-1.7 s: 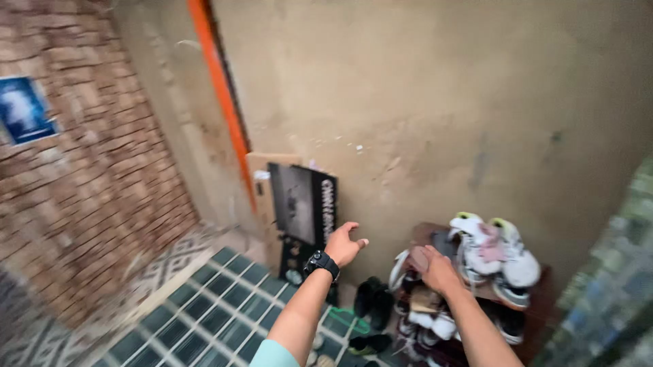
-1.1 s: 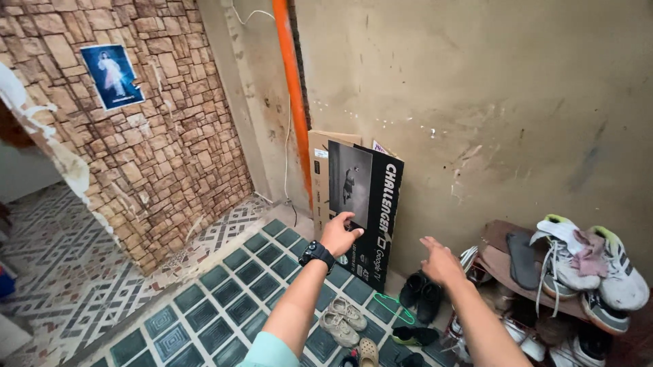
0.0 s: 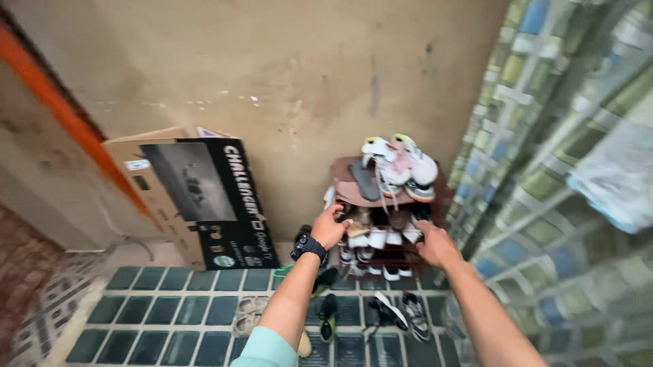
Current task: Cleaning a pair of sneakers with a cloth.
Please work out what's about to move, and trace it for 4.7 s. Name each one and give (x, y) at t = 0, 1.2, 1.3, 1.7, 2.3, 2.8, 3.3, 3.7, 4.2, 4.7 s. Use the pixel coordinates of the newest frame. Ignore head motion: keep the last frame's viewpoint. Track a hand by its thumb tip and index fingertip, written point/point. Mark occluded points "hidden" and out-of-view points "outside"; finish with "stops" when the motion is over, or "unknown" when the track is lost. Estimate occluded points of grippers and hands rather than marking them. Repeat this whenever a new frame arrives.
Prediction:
black sneaker with white sole: (387, 311) (387, 311) (387, 311) (387, 311) (387, 311) (387, 311) (387, 311) (360, 163) (359, 204) (358, 216)
left hand: (349, 222)/(343, 208) (344, 244)/(335, 230) (345, 245)/(336, 231) (352, 240)/(341, 225) (352, 222)/(342, 205) (350, 205)/(339, 186) (343, 177)/(331, 158) (353, 182)/(340, 167) (344, 201)/(349, 195) (348, 213)/(343, 208)
right hand: (419, 244)/(416, 223) (408, 266)/(402, 244) (408, 266)/(402, 244) (408, 263)/(402, 240) (413, 232)/(406, 204) (409, 217)/(403, 188) (399, 211)/(392, 183) (385, 220)/(382, 189) (375, 220)/(377, 195) (377, 224)/(376, 204)

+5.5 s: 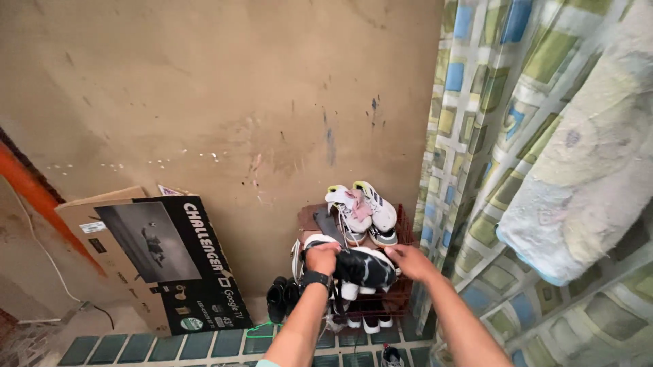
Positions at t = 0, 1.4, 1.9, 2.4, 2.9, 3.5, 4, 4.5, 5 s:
black sneaker with white sole: (355, 265) (356, 250) (345, 225) (332, 218) (342, 210) (366, 204) (370, 199) (363, 200) (373, 207)
left hand: (339, 250)/(338, 245) (341, 245)/(331, 236) (337, 236)/(319, 224) (331, 228)/(312, 223) (338, 224)/(318, 215) (356, 241)/(338, 214) (352, 236)/(349, 233) (348, 227)/(349, 223) (360, 242)/(358, 238)
right hand: (387, 251)/(388, 254) (376, 234)/(383, 215) (356, 246)/(352, 250) (347, 242)/(338, 240) (361, 222)/(341, 229) (370, 220)/(358, 223) (380, 214)/(374, 218) (371, 222)/(365, 226) (386, 223)/(381, 231)

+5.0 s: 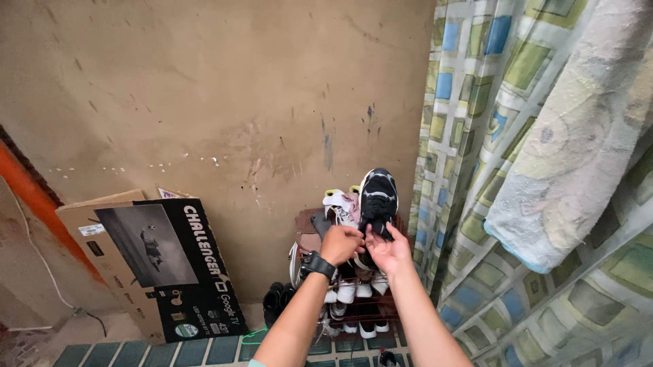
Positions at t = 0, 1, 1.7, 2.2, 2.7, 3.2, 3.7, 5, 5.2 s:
black sneaker with white sole: (377, 203) (376, 203) (361, 233) (362, 220) (384, 207) (396, 205) (400, 195) (394, 183) (396, 185)
pink cloth: (351, 207) (351, 207) (351, 207) (351, 207) (351, 207) (351, 207) (351, 207) (348, 195) (340, 199)
left hand: (361, 240)/(359, 236) (372, 237)/(368, 228) (348, 237)/(338, 211) (361, 228)/(332, 210) (386, 242)/(368, 199) (364, 227)/(363, 209) (350, 221)/(349, 210) (350, 211)/(347, 197) (341, 203)/(335, 199)
right hand: (387, 221)/(382, 229) (379, 224)/(384, 228) (387, 219)/(387, 220) (397, 220)/(402, 214) (377, 213)/(401, 211) (408, 206)/(426, 218) (416, 198)/(432, 207) (415, 193)/(421, 197) (415, 196)/(423, 198)

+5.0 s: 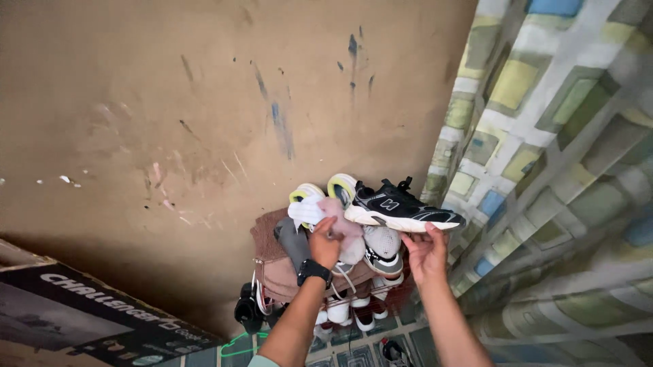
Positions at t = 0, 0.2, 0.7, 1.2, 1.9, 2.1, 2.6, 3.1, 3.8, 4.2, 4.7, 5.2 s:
black sneaker with white sole: (400, 209) (401, 211) (375, 219) (363, 220) (358, 221) (359, 223) (362, 226) (361, 224) (357, 211) stops
pink cloth: (342, 224) (333, 233) (344, 229) (345, 227) (336, 228) (345, 236) (354, 239) (354, 242) (383, 243) (374, 243) (379, 245) (385, 244)
left hand: (343, 237)/(337, 219) (332, 230)/(324, 224) (360, 241)/(353, 224) (362, 238)/(357, 230) (360, 239)/(361, 233) (362, 245)/(360, 235) (358, 251)/(363, 237) (356, 251)/(368, 242) (383, 255)/(389, 241) (376, 251)/(382, 240) (383, 255)/(386, 243) (378, 252)/(385, 242)
right hand: (428, 222)/(435, 227) (427, 225)/(436, 227) (409, 236)/(407, 231) (407, 236)/(392, 227) (409, 233)/(387, 221) (409, 238)/(387, 224) (414, 242)/(388, 229) (415, 243)/(392, 231) (407, 235)/(394, 230) (403, 230)/(390, 225) stops

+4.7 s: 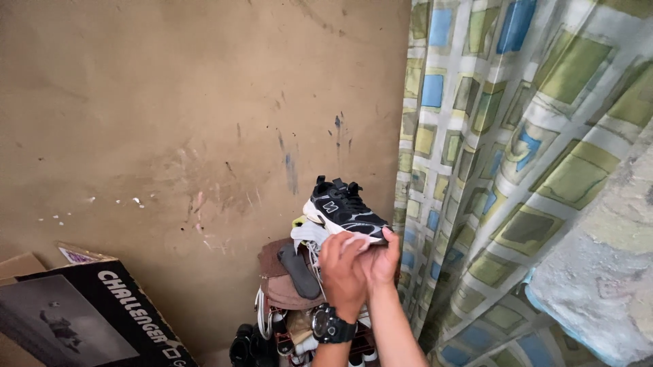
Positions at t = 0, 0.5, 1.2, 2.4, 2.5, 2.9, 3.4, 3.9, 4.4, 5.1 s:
pink cloth: (355, 242) (362, 241) (349, 239) (322, 259) (324, 259) (325, 276) (337, 249) (350, 253) (356, 242) (363, 241)
left hand: (367, 255)/(369, 242) (362, 253)/(368, 242) (352, 251)/(361, 240) (313, 248)/(315, 241) (312, 248)/(315, 244) (315, 249)/(323, 246) (353, 250)/(353, 235) (360, 248)/(354, 236) (360, 255)/(365, 242) (367, 253)/(371, 241)
right hand: (385, 232)/(372, 229) (386, 232)/(374, 229) (381, 233)/(370, 228) (396, 235)/(373, 214) (396, 235)/(373, 214) (396, 235)/(374, 216) (389, 235)/(375, 225) (388, 235)/(375, 226) stops

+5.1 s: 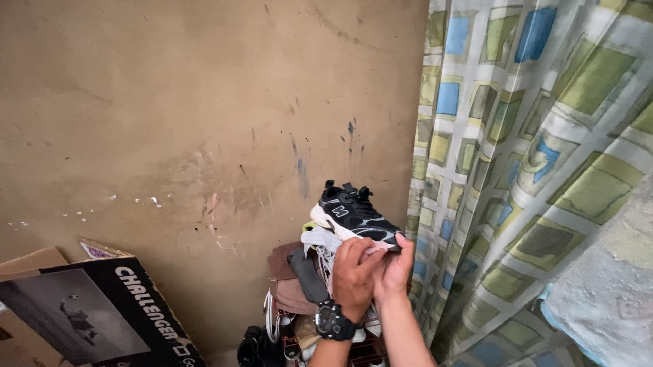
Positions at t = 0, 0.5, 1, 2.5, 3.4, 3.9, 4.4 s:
pink cloth: (375, 248) (378, 246) (367, 245) (357, 246) (352, 248) (341, 267) (344, 263)
left hand: (379, 259)/(383, 248) (380, 258)/(383, 248) (375, 257)/(378, 246) (361, 254)/(368, 243) (355, 254)/(364, 243) (333, 252)/(330, 235) (347, 245)/(345, 236)
right hand: (401, 237)/(385, 236) (398, 236)/(386, 235) (400, 232)/(386, 227) (412, 232)/(390, 221) (413, 234)/(391, 221) (417, 238)/(388, 216) (417, 242)/(388, 223)

